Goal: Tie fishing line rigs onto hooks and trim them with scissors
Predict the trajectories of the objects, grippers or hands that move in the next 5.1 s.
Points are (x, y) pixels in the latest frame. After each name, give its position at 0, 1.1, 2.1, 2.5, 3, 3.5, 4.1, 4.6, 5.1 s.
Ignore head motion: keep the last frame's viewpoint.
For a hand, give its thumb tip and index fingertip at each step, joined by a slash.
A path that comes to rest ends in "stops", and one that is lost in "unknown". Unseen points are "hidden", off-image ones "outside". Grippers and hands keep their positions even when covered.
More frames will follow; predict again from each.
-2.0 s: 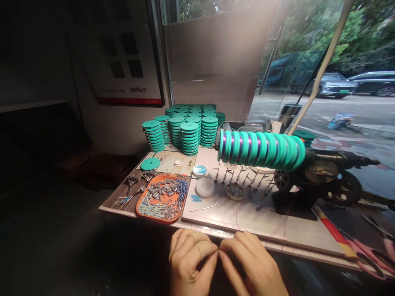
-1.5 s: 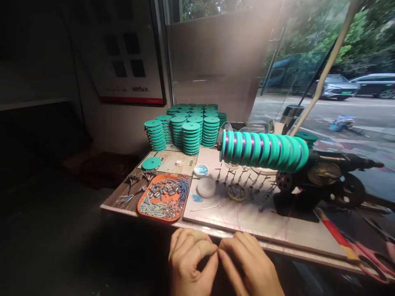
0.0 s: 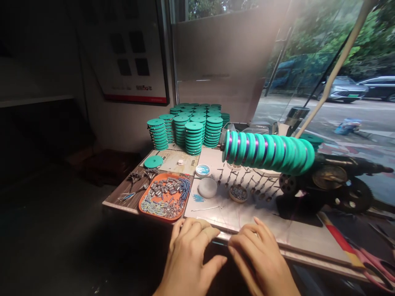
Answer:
thin pink fishing line rig: (228, 244) (226, 249) (218, 249) (217, 236) (220, 235) (218, 241) (216, 238) (214, 235) (214, 228)
left hand: (220, 253)/(224, 237) (221, 251)/(223, 255) (213, 246)/(213, 253) (182, 214)/(184, 212) (177, 204)/(181, 207) (206, 234)/(196, 224) (207, 235)/(197, 224) (208, 238)/(206, 229) (206, 239)/(213, 229)
right hand: (238, 244)/(232, 250) (233, 251)/(232, 260) (227, 248)/(225, 258) (220, 241)/(221, 246) (223, 240)/(224, 245) (228, 251)/(227, 252) (226, 250)/(224, 251) (219, 241)/(217, 248) (217, 229)/(217, 237)

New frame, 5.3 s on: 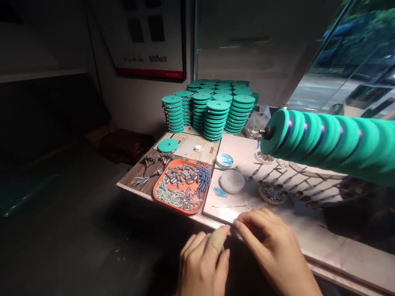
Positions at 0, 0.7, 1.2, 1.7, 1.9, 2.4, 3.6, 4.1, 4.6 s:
thin pink fishing line rig: (233, 224) (233, 224) (232, 223) (233, 223) (248, 226) (270, 227) (284, 228) (317, 237) (306, 227)
small metal swivel: hidden hidden hidden hidden hidden hidden hidden (308, 238) (299, 229)
left hand: (221, 249)/(230, 226) (217, 250)/(225, 218) (216, 246)/(223, 217) (215, 246)/(224, 218) (209, 244)/(224, 217) (206, 235)/(224, 214) unknown
right hand: (238, 221)/(239, 230) (237, 226)/(240, 230) (236, 226)/(239, 229) (241, 228)/(241, 230) (267, 230)/(264, 235) (298, 230)/(290, 242) (309, 233)/(305, 245) (325, 240)/(331, 253) (315, 239)/(312, 237)

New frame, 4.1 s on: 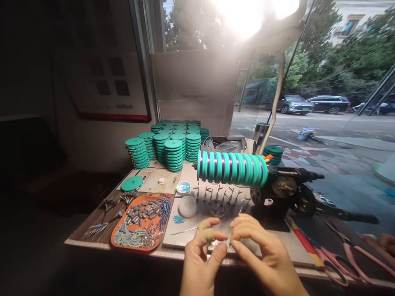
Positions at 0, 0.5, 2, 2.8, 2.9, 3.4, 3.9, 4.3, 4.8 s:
thin pink fishing line rig: (230, 240) (226, 235) (233, 246) (231, 254) (233, 255) (228, 261) (225, 262) (228, 264) (229, 268)
small metal swivel: (227, 243) (222, 237) hidden hidden (231, 258) (227, 265) (225, 266) (228, 269) (229, 273)
left hand: (223, 242)/(224, 239) (221, 235)/(223, 236) (231, 249)/(219, 220) (235, 259)/(234, 273) (235, 261)/(236, 278) (233, 269)/(236, 285) (231, 268)/(233, 287) (232, 271)/(236, 285) (232, 278)/(236, 288)
right hand: (233, 240)/(235, 248) (233, 243)/(229, 241) (237, 248)/(238, 258) (239, 252)/(234, 254) (245, 258)/(238, 248) (231, 265)/(227, 266) (228, 262)/(228, 268) stops

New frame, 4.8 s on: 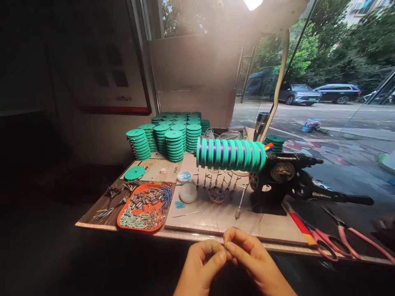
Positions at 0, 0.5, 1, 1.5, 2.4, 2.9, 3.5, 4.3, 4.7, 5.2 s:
thin pink fishing line rig: (225, 244) (231, 252) (262, 268) (224, 242) (233, 243) (240, 258) (216, 230) (248, 258) (254, 259) (262, 259)
small metal swivel: (225, 248) (230, 259) (260, 276) (222, 246) (230, 246) hidden hidden hidden hidden hidden
left hand: (227, 252)/(231, 261) (236, 260)/(233, 269) (268, 281)/(261, 287) (224, 245)/(222, 257) (235, 249)/(238, 256) (243, 258)/(237, 268) (226, 240)/(228, 247) (252, 265)/(246, 270) (260, 264)/(251, 267) (269, 271)/(258, 271)
right hand: (224, 242)/(224, 247) (261, 251)/(259, 256) unknown

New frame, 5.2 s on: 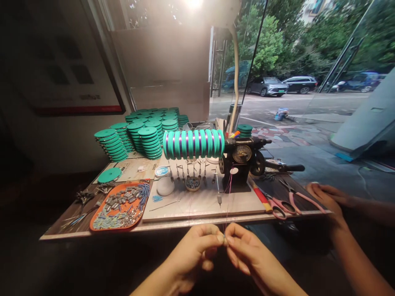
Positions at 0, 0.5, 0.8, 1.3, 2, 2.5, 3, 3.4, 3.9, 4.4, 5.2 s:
thin pink fishing line rig: (225, 234) (220, 233) (210, 227) (209, 214) (226, 230) (221, 230) (200, 222) (211, 230) (213, 232) (209, 230) (202, 227)
left hand: (227, 241)/(221, 244) (221, 235)/(219, 243) (215, 228)/(211, 239) (205, 227)/(214, 232) (230, 240)/(225, 244) (217, 237)/(220, 246) (199, 236)/(208, 238) (211, 236)/(206, 237) (215, 239)/(210, 242) (202, 238)/(210, 244) (202, 235)/(196, 237)
right hand: (223, 234)/(227, 246) (230, 249)/(221, 258) (201, 221)/(206, 230) (204, 204)/(205, 211) (238, 264)/(226, 257) (222, 266)/(229, 279) (187, 214)/(186, 217) (216, 261)/(207, 253) (219, 257)/(211, 255) (211, 263)/(215, 276) (208, 253)/(199, 248)

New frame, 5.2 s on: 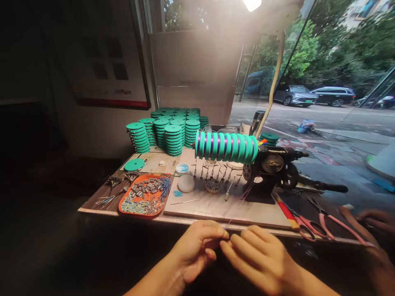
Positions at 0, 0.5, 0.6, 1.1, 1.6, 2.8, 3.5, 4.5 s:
thin pink fishing line rig: (228, 225) (225, 227) (227, 229) (229, 229) (225, 228) (231, 229) (229, 229) (231, 233)
left hand: (227, 233)/(220, 234) (225, 233)/(221, 232) (226, 235)/(224, 236) (229, 236)/(231, 247) (221, 236)/(230, 239) (222, 239)/(229, 245) (230, 237)/(223, 237) (223, 239)/(229, 248)
right hand: (237, 251)/(225, 245) (239, 258)/(228, 251) (243, 251)/(233, 247) (235, 234)/(228, 237) (227, 240)/(223, 248) (232, 258)/(229, 267) (238, 257)/(225, 251) (232, 262)/(229, 274)

